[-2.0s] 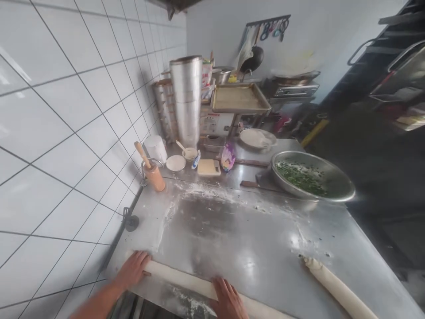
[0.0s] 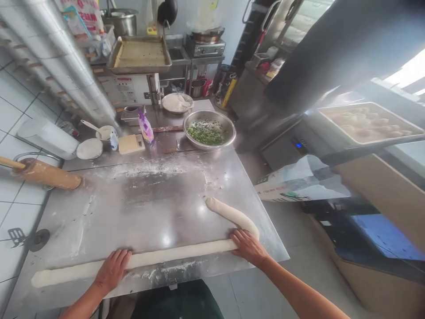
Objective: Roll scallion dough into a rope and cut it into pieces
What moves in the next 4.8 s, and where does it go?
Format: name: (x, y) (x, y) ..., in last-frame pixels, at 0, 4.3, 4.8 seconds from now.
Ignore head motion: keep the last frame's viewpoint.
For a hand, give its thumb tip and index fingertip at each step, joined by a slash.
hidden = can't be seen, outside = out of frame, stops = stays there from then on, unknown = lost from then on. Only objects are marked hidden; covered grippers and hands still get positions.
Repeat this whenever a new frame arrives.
long scallion dough rope: (174, 253) (74, 268) (62, 269)
cleaver with wooden handle: (184, 146) (68, 255) (67, 253)
left hand: (128, 265)/(132, 253) (0, 310)/(14, 292) (0, 308)/(10, 294)
right hand: (229, 249)/(230, 238) (30, 278)/(27, 264) (27, 278)/(29, 263)

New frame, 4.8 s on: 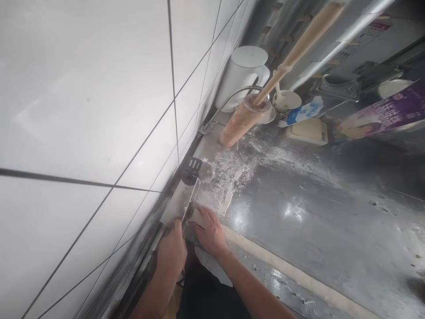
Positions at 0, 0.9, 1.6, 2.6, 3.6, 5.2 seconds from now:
long scallion dough rope: (286, 269) (316, 282) (300, 276) (295, 274) (288, 271) (358, 304)
cleaver with wooden handle: (190, 204) (198, 212) (200, 205) (202, 206) hidden hidden
left hand: (180, 234)/(181, 225) (186, 248)/(188, 232) (187, 242)/(190, 227) (189, 243)/(193, 228) unknown
right hand: (197, 222)/(199, 208) (202, 222)/(201, 212) (201, 221)/(200, 214) (202, 221)/(202, 214) (205, 224)/(204, 219) (219, 231)/(219, 223)

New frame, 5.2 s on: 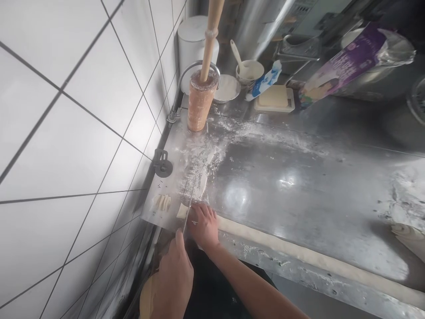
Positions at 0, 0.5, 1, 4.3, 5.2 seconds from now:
long scallion dough rope: (309, 257) (326, 263) (329, 263) outside outside
cleaver with wooden handle: hidden (188, 207) (199, 205) (251, 225) (264, 233)
right hand: (192, 215)/(191, 208) (201, 219)/(199, 209) (201, 220)/(199, 210) (257, 244)/(254, 232) (266, 247)/(264, 238)

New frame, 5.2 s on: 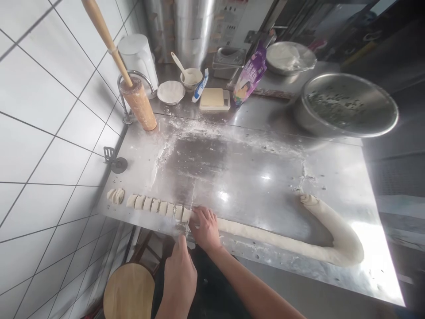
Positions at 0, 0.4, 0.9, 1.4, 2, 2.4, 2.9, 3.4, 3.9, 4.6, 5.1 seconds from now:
long scallion dough rope: (292, 245) (298, 248) (307, 250) (319, 255) (326, 257) (330, 260) (347, 268) (350, 266) (357, 268) (368, 272) (379, 275)
cleaver with wooden handle: (190, 206) (192, 203) (200, 210) (209, 212) (211, 212) (217, 219) (230, 221) (226, 213) (237, 226) (247, 230) (260, 227)
left hand: (181, 254)/(183, 237) (186, 244)/(187, 227) (193, 257)/(194, 238) (203, 261)/(203, 240) (210, 257)/(208, 237) (214, 267)/(213, 246) (228, 271)/(226, 248) (226, 262)/(224, 244) (241, 277)/(237, 254) (253, 284)/(246, 258) (267, 286)/(260, 263)
right hand: (194, 218)/(193, 211) (198, 222)/(195, 211) (203, 224)/(201, 215) (213, 226)/(211, 217) (221, 229)/(218, 219) (221, 230)/(218, 221) (232, 234)/(230, 225) (232, 236)/(229, 224) (240, 237)/(237, 227) (251, 241)/(248, 231) (265, 245)/(261, 235)

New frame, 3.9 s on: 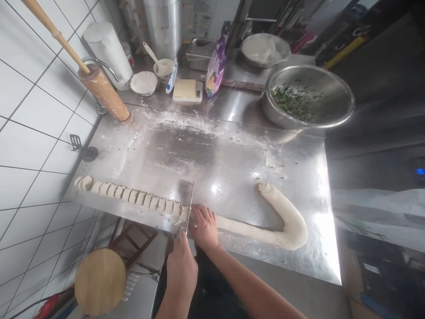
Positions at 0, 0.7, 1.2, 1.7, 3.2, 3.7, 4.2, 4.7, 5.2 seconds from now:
long scallion dough rope: (279, 238) (288, 242) (297, 245) (301, 246) (308, 247) (309, 247) (312, 245) (312, 244) (314, 243)
cleaver with wooden handle: (189, 206) (198, 210) (207, 206) (208, 205) (227, 209) (236, 222) (246, 219) (245, 216) (256, 230)
left hand: (183, 249)/(184, 230) (193, 254)/(192, 233) (201, 254)/(201, 236) (205, 246)/(204, 231) (224, 253)/(222, 235) (237, 273)/(234, 253) (249, 270)/(244, 251) (247, 263)/(242, 246) (259, 281)/(254, 259)
right hand: (192, 216)/(191, 208) (201, 220)/(199, 211) (212, 223)/(210, 214) (216, 226)/(214, 214) (232, 232)/(230, 220) (238, 234)/(237, 225) (250, 238)/(249, 228) (253, 241)/(251, 228) (260, 242)/(257, 232)

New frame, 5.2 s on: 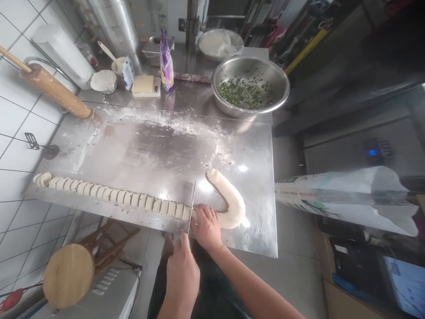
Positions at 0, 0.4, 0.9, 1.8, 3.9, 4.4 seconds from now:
long scallion dough rope: (236, 213) (237, 211) (238, 209) (238, 207) hidden (122, 139)
cleaver with wooden handle: (191, 206) (193, 203) (201, 204) (205, 208) (109, 121) (114, 103)
left hand: (183, 248)/(186, 231) (189, 240)/(189, 227) (194, 245)/(195, 229) (203, 248)/(202, 233) (92, 142)/(105, 134) (99, 129)/(102, 123)
right hand: (195, 217)/(193, 209) (203, 219)/(202, 210) (204, 221)/(202, 211) (216, 224)/(214, 213) unknown

